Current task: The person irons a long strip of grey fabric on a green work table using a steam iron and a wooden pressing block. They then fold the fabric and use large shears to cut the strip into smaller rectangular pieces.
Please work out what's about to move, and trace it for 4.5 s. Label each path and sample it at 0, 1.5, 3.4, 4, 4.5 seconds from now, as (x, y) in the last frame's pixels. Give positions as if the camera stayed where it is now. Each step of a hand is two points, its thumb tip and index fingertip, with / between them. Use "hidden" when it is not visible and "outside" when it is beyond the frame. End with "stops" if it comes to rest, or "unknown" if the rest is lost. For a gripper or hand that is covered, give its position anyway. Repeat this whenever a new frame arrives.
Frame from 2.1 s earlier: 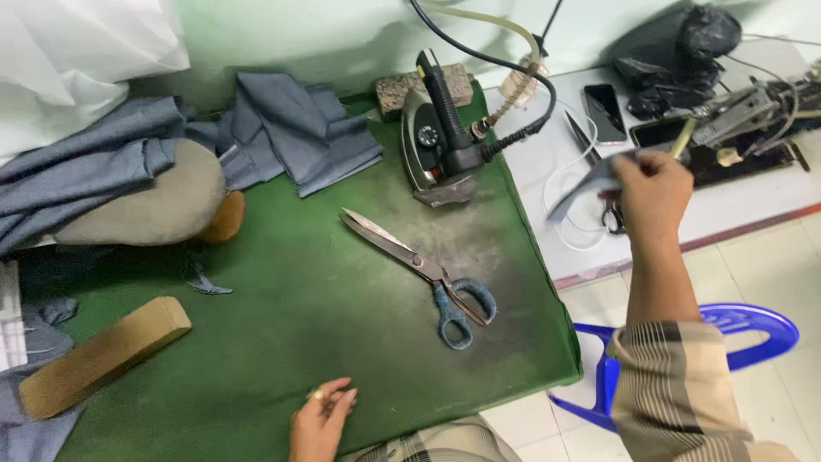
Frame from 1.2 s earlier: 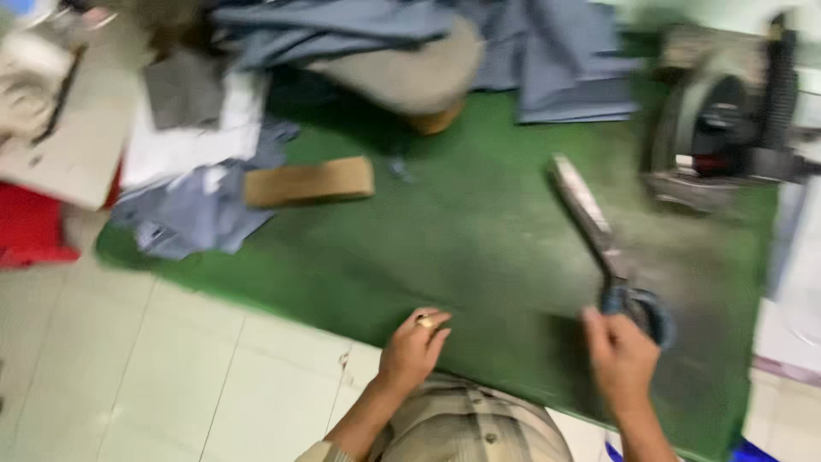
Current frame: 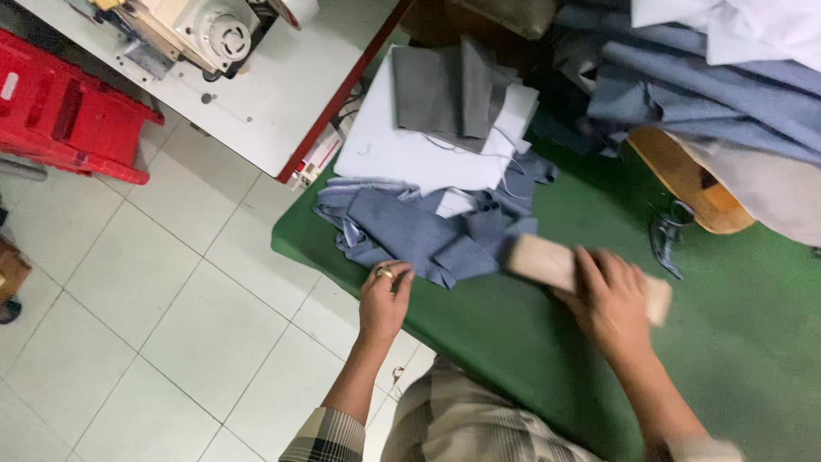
steam iron: outside outside outside (681, 430) (573, 359)
wooden pressing block: (588, 278) (738, 260) stops
blue-grey fabric strip with a wide curved end: (410, 235) (561, 351) (617, 377) (612, 375) (627, 375)
left hand: (412, 272)/(411, 268) (546, 343)/(554, 331) (502, 378)/(494, 363) (485, 300)/(474, 302) (442, 278)/(415, 257)
right hand: (560, 296)/(578, 250) (675, 435)/(683, 426) outside (688, 452)/(725, 455) (557, 374)/(584, 365)

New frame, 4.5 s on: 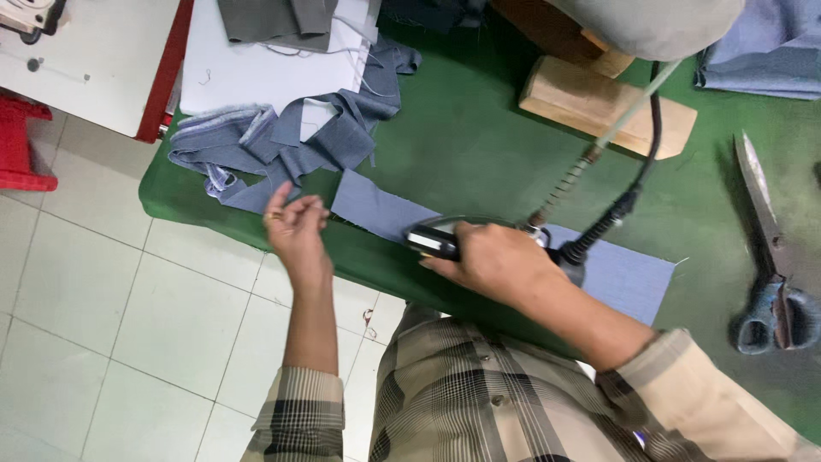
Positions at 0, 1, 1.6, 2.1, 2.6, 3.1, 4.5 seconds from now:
steam iron: (481, 254) (449, 238) (637, 320) (578, 306) (399, 228) (389, 224) (686, 326)
wooden pressing block: (608, 108) (608, 108) (608, 108) (608, 108) (608, 108) (608, 108) (615, 140)
left hand: (321, 203)/(288, 187) (350, 259)/(334, 243) (474, 283)/(459, 236) (440, 264)/(414, 225) (343, 270)/(306, 248) (336, 273)/(301, 252) (583, 174)/(585, 113)
right hand: (430, 265)/(463, 252) (395, 257)/(430, 239) (618, 320)/(656, 324) (538, 314)/(569, 307) (341, 232)/(374, 227) (323, 238)/(361, 225) (668, 294)/(693, 312)

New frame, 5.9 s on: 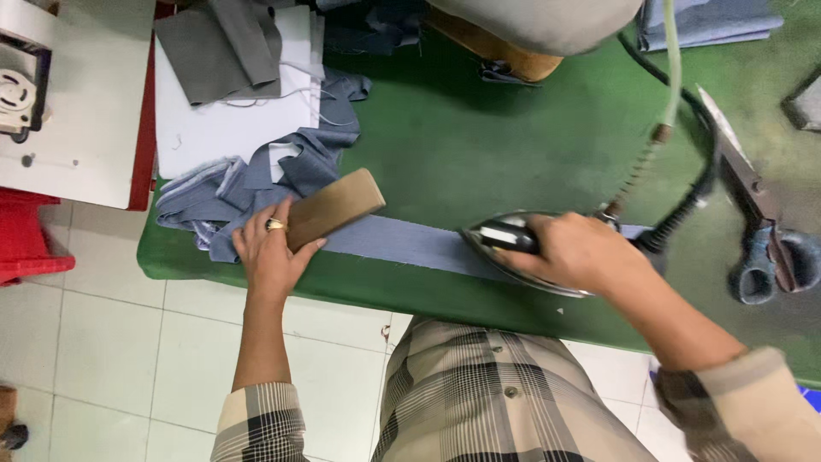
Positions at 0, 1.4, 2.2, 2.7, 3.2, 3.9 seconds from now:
steam iron: (539, 254) (736, 364) outside outside hidden hidden
wooden pressing block: (318, 216) (567, 240) (560, 150) (541, 135) stops
blue-grey fabric strip with a wide curved end: (436, 249) (436, 249) (436, 249) (460, 276) (494, 249) (470, 240)
left hand: (320, 242)/(289, 198) (548, 265)/(556, 213) (555, 180)/(540, 131) (547, 252)/(547, 236) (633, 264)/(639, 258) (339, 240)/(316, 233)
right hand: (503, 259)/(537, 249) (710, 342)/(742, 367) outside outside (730, 224)/(736, 251) (578, 250)/(572, 244)

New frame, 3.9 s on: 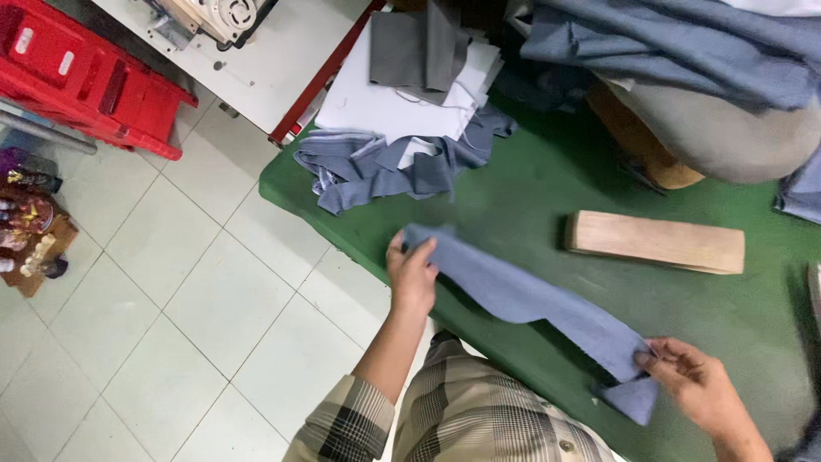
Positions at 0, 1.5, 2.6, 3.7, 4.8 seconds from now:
blue-grey fabric strip with a wide curved end: (532, 302) (522, 294) (568, 310) stops
long blue-grey fabric strip with a thin tail: (417, 173) (422, 164) (579, 325) (581, 333) (589, 337)
left hand: (435, 242)/(416, 227) (445, 172)/(433, 163) (594, 341)/(589, 316) (417, 243)/(405, 243) (410, 240)/(405, 238)
right hand: (641, 361)/(636, 353) (693, 402)/(696, 400) (553, 384)/(558, 358) (754, 429)/(758, 428) (781, 449)/outside

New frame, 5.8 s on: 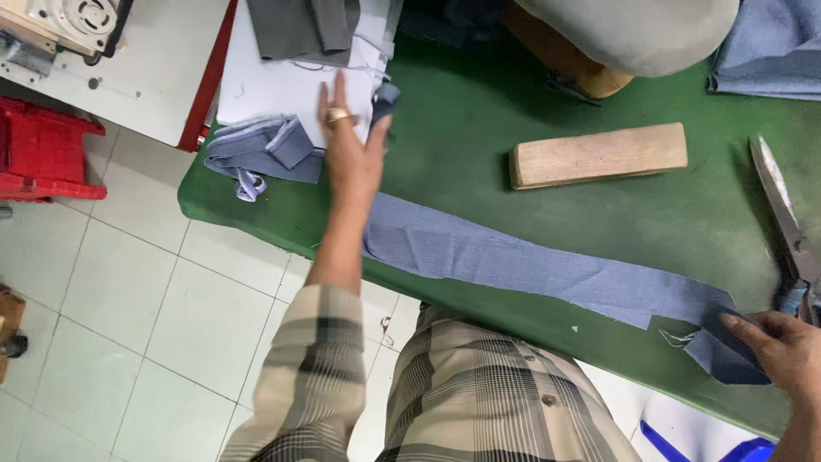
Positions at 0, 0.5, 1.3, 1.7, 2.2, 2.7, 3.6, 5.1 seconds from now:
blue-grey fabric strip with a wide curved end: (494, 277) (494, 277) (494, 277) (494, 277) (494, 277) (494, 277) (480, 246) (385, 89)
long blue-grey fabric strip with a thin tail: (558, 275) (555, 273) (570, 271) (534, 264) (538, 261) (531, 259) (633, 300) (566, 301)
left hand: (381, 123)/(346, 92) (362, 227)/(349, 234) (564, 280)/(570, 262) (435, 234)/(424, 231) (438, 222)/(427, 226) (429, 221)/(421, 225) (427, 226)/(428, 210) (529, 272)/(530, 241)
right hand: (726, 317)/(735, 330) (738, 319)/(739, 323) (661, 271)/(626, 269) (604, 292)/(615, 279) (610, 276)/(621, 270) (604, 279)/(624, 281) (652, 304)/(650, 303) (606, 318)/(610, 326)

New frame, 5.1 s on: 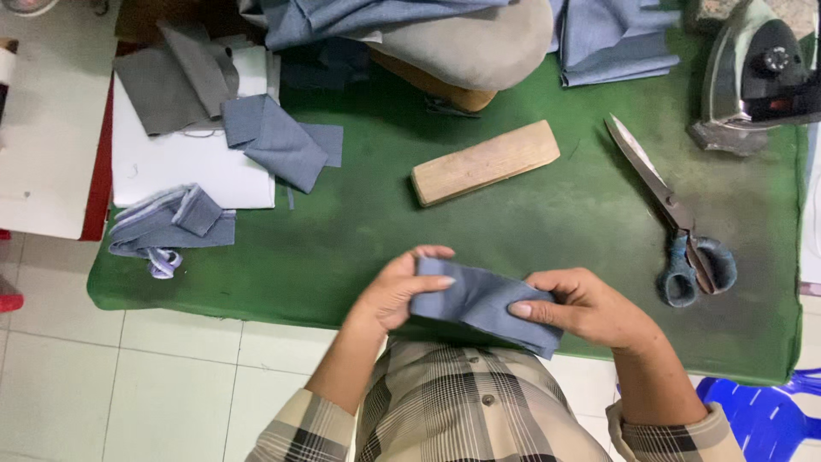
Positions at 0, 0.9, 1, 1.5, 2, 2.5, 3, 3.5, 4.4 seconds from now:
long blue-grey fabric strip with a thin tail: (485, 303) (521, 268) (538, 253) (405, 272) stops
left hand: (449, 283)/(447, 253) (464, 322)/(472, 294) (426, 310)/(425, 296) (341, 267)/(333, 259) (380, 272)/(379, 260) (370, 283)/(365, 272) (361, 299)/(361, 280) (370, 263)/(361, 260) (362, 277)/(361, 268)
right hand: (517, 311)/(522, 317) (559, 241)/(571, 240) (617, 212)/(629, 208) (526, 278)/(538, 276) (535, 282)/(548, 286) (535, 290)/(545, 288) (536, 291)/(546, 290) (543, 283)/(550, 290) (541, 290)/(546, 284)

